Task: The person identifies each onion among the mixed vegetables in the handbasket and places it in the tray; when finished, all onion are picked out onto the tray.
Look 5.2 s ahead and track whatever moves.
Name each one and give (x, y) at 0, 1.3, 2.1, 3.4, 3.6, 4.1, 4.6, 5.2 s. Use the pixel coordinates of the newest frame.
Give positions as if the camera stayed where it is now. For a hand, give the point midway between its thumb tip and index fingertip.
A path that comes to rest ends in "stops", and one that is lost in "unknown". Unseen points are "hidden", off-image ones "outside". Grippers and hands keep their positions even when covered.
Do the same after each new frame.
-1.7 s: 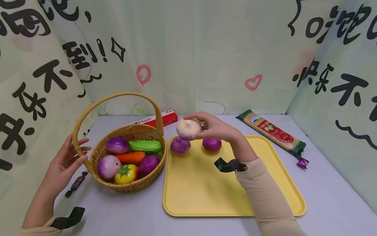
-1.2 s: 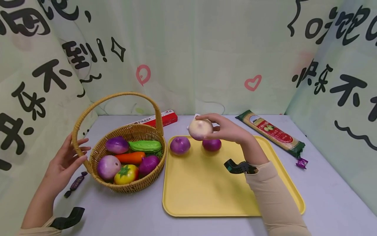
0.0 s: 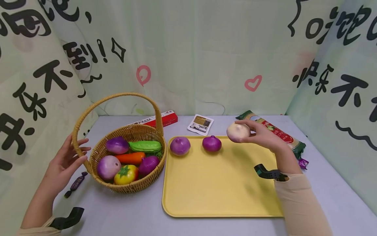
white and purple onion: (238, 132) (250, 147) stops
right hand: (241, 131) (254, 143) (253, 143) (258, 136) (258, 134) (255, 130) (246, 126) (234, 127)

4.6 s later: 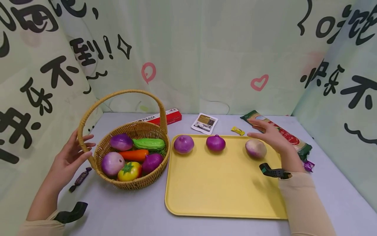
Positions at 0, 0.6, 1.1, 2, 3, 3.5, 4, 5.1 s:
right hand: (251, 127) (238, 127) (225, 127) (201, 125) (173, 127) (162, 128) (157, 127) (138, 126)

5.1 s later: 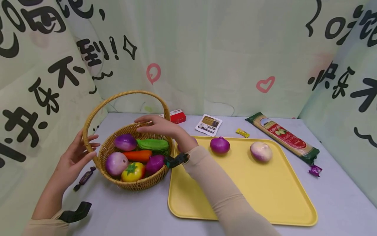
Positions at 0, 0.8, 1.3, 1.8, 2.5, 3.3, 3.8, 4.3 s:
dark purple onion: (125, 143) (125, 143) (125, 143) (125, 142) (124, 140) (129, 137) (133, 135) (136, 133)
right hand: (143, 126) (137, 134) (134, 134) (130, 140) (126, 138) (131, 134) (136, 132) (139, 129)

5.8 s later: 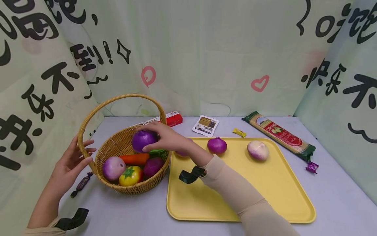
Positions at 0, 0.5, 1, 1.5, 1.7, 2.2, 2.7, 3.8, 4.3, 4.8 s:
dark purple onion: (145, 141) (159, 144) (172, 149) (178, 160) (179, 164) (183, 172) (185, 178) stops
right hand: (147, 140) (161, 143) (174, 148) (180, 161) (182, 163) (186, 171) (188, 177) (190, 176) (191, 170) (192, 165)

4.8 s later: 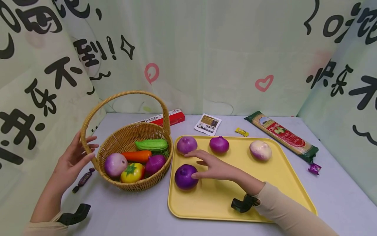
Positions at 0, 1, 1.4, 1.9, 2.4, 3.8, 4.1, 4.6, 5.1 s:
right hand: (194, 164) (192, 157) (188, 155) (183, 150) (172, 148) (142, 142) (138, 142) (129, 142) (121, 144)

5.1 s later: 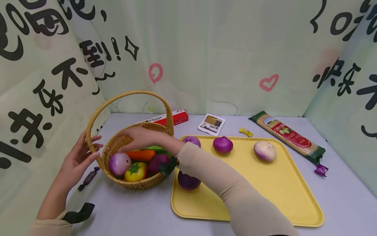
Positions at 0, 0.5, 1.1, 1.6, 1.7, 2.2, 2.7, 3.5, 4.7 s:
light purple onion: (120, 164) (120, 164) (120, 164) (120, 164) (120, 165) (120, 164) (120, 163) (126, 150) (144, 138)
right hand: (125, 144) (122, 145) (117, 151) (117, 158) (118, 160) (120, 163) (121, 165) (127, 153) (148, 139)

